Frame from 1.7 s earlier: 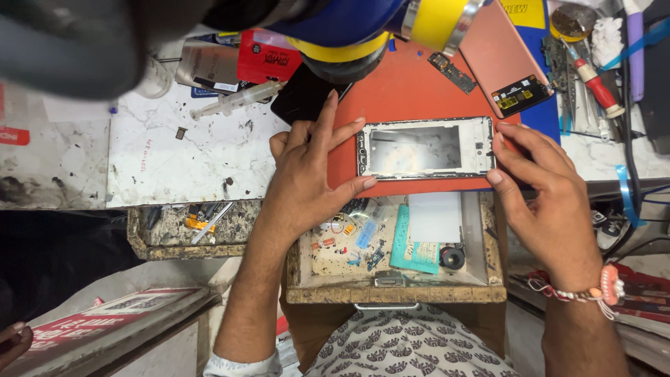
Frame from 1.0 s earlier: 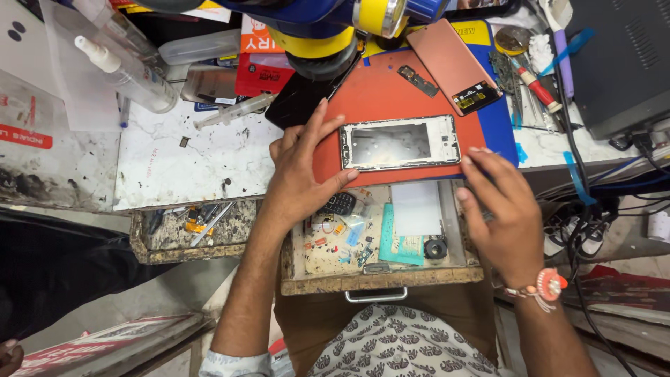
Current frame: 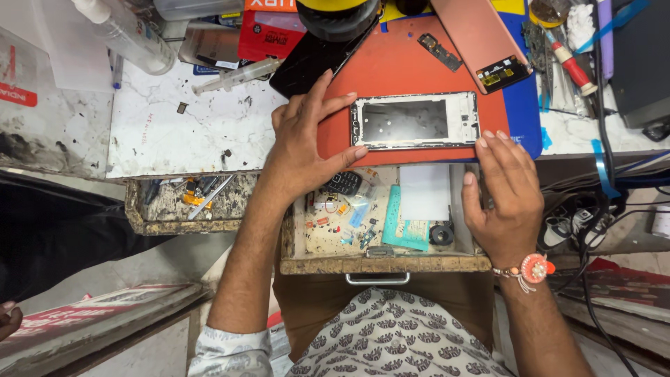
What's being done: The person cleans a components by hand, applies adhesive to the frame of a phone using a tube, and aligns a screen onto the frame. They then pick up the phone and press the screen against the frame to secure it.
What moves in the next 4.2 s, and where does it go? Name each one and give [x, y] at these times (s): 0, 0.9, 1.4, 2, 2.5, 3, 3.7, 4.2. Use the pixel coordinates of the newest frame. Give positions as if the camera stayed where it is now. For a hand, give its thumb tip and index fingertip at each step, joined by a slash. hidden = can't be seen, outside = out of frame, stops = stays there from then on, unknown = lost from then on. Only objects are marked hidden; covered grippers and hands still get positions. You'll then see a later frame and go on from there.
yellow and blue adhesive tube: hidden hidden hidden [595, 318] [461, 274] [452, 264] [462, 255] [473, 243]
left hand: [365, 158]/[326, 76] [362, 157]/[328, 77] [362, 149]/[338, 75] [437, 315]/[440, 265] [421, 297]/[418, 258] [424, 291]/[417, 252] [408, 266]/[393, 269] [415, 280]/[392, 222]
right hand: [475, 175]/[479, 142] [474, 178]/[477, 143] outside [566, 314]/[542, 277] [507, 270]/[449, 246] [515, 256]/[488, 226] [499, 241]/[462, 233] [511, 231]/[467, 222]

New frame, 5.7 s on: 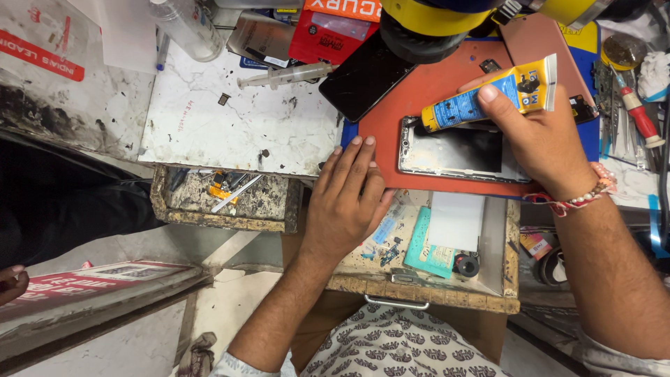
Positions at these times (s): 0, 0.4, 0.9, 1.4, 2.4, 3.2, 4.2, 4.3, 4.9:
yellow and blue adhesive tube: [489, 97] [490, 94] [501, 93] [524, 97] [582, 105] [643, 120] [653, 135] [651, 139] [644, 152]
right hand: [484, 95]/[472, 95] [485, 91]/[470, 90] [496, 88]/[487, 87] [520, 89]/[508, 90] [579, 97]/[566, 100] [641, 108]/[623, 109] [650, 124]/[635, 122] [649, 127]/[633, 126] [640, 144]/[624, 141]

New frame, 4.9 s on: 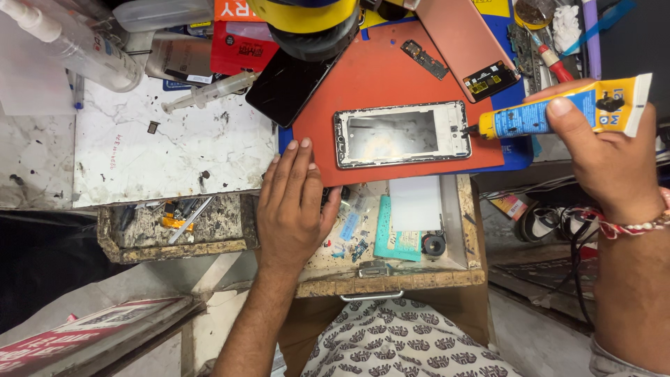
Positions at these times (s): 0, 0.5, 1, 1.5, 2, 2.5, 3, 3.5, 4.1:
yellow and blue adhesive tube: [562, 111] [574, 131] [568, 137] [566, 141] [557, 139] [538, 138] [505, 136] [527, 133] [480, 133]
right hand: [555, 104]/[544, 103] [566, 122]/[553, 119] [560, 126]/[544, 126] [558, 130]/[543, 129] [548, 128]/[535, 126] [528, 127]/[516, 124] [492, 128]/[484, 123] [517, 122]/[506, 120] [469, 126]/[461, 119]

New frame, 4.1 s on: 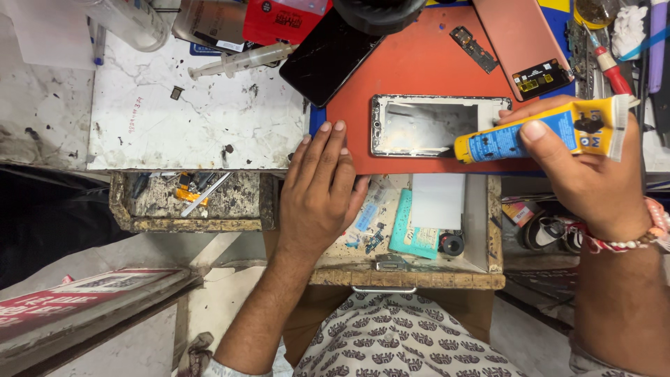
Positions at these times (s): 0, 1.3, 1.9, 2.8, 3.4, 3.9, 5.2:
yellow and blue adhesive tube: [538, 134] [458, 122] [453, 111] [454, 107] [462, 101] [462, 86] [459, 83]
right hand: [529, 125]/[518, 118] [449, 118]/[439, 114] [443, 109]/[435, 103] [447, 103]/[439, 101] [454, 95]/[445, 92] [454, 81]/[448, 84] [451, 75]/[444, 83]

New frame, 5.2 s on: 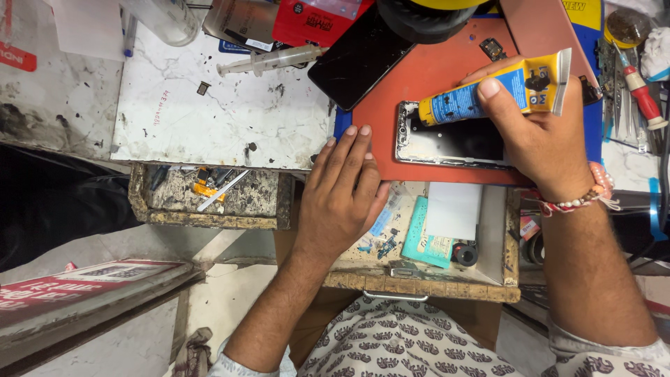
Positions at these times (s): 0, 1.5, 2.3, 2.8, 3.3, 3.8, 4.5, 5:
yellow and blue adhesive tube: [493, 93] [584, 138] hidden hidden hidden hidden hidden hidden
left hand: [386, 183]/[369, 162] [386, 183]/[368, 163] [380, 183]/[372, 155] [374, 219]/[368, 168] [344, 299]/[340, 260] [330, 304]/[316, 288] outside/[496, 327] outside/[484, 267]
right hand: [486, 86]/[477, 92] [605, 137]/[586, 138] outside outside outside outside [517, 355]/[515, 304] [512, 241]/[486, 258]

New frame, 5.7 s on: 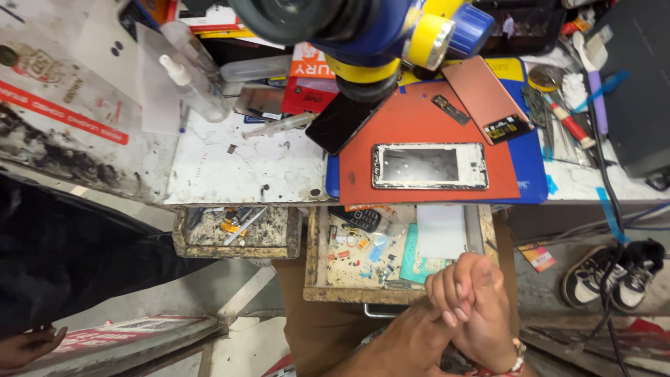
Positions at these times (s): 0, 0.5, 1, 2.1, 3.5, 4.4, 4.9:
pink-backed phone screen: [486, 99] [486, 99] [494, 95] [472, 239] [497, 250] [489, 255] [483, 239]
left hand: [465, 348]/[468, 303] [435, 316]/[437, 297] [411, 285]/[412, 281] [421, 251]/[458, 238] [451, 227]/[516, 261] [453, 229]/[503, 270] [445, 215]/[501, 245]
right hand: [489, 261]/[459, 283] [537, 183]/[522, 196] [471, 92]/[517, 69] [492, 224]/[490, 220] [566, 198]/[669, 160] [507, 243]/[556, 183] [509, 238]/[562, 181]

